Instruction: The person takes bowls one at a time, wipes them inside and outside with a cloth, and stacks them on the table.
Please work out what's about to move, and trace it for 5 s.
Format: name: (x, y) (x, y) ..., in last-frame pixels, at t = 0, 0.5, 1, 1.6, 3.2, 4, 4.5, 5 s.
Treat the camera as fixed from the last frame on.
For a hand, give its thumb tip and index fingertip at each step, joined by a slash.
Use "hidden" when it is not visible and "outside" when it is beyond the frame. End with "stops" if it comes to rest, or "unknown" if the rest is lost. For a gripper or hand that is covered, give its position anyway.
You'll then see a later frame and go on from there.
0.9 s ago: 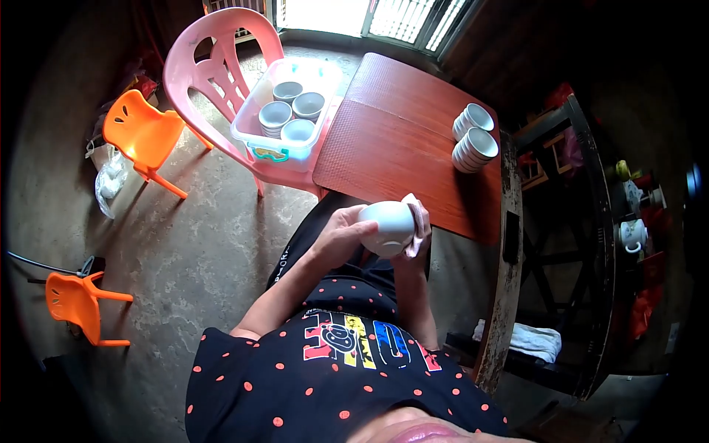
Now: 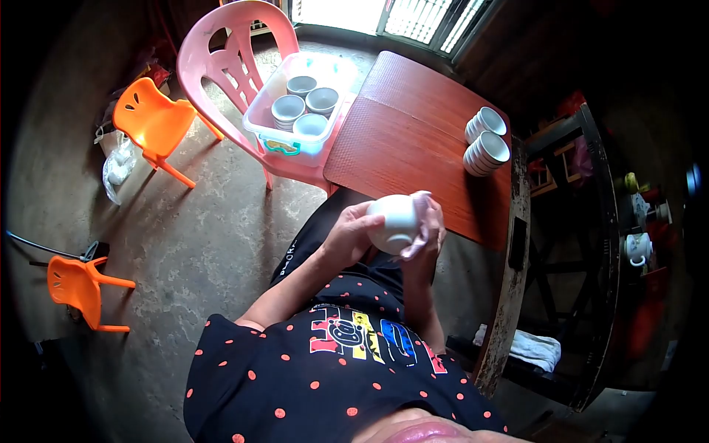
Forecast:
white ceramic bowl: (392, 224) (400, 231) (394, 228) (382, 234) (385, 228) (393, 215) (393, 226) (385, 220)
pale pink cloth: (420, 224) (427, 240) (425, 222) (391, 217) (398, 219) (418, 223) (421, 222) (403, 208)
left hand: (383, 213)/(395, 211) (391, 229)/(394, 229) (384, 218)/(393, 217) (381, 224)/(389, 222) (389, 238)/(391, 226) (376, 209)/(390, 200) (385, 227)/(392, 218) (381, 218)/(390, 211)
right hand: (414, 216)/(413, 205) (424, 234)/(422, 211) (419, 216)/(409, 203) (389, 218)/(390, 205) (403, 208)/(399, 211) (404, 215)/(416, 197) (407, 214)/(409, 204) (405, 196)/(398, 193)

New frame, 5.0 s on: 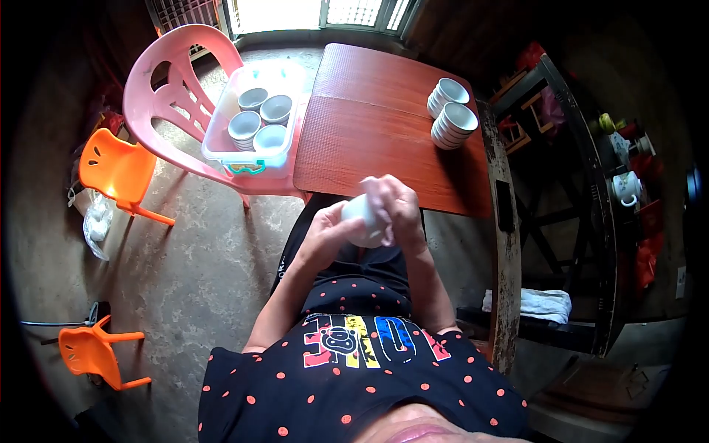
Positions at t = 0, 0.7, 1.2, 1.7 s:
pale pink cloth: (379, 205) (358, 211) (378, 202) (396, 209)
left hand: (358, 221)/(367, 211) (341, 212)/(358, 199) (362, 225)/(366, 209) (371, 238)/(372, 215)
right hand: (377, 193)/(370, 191) (366, 205)/(357, 194) (380, 199)/(370, 195) (380, 206)/(376, 190)

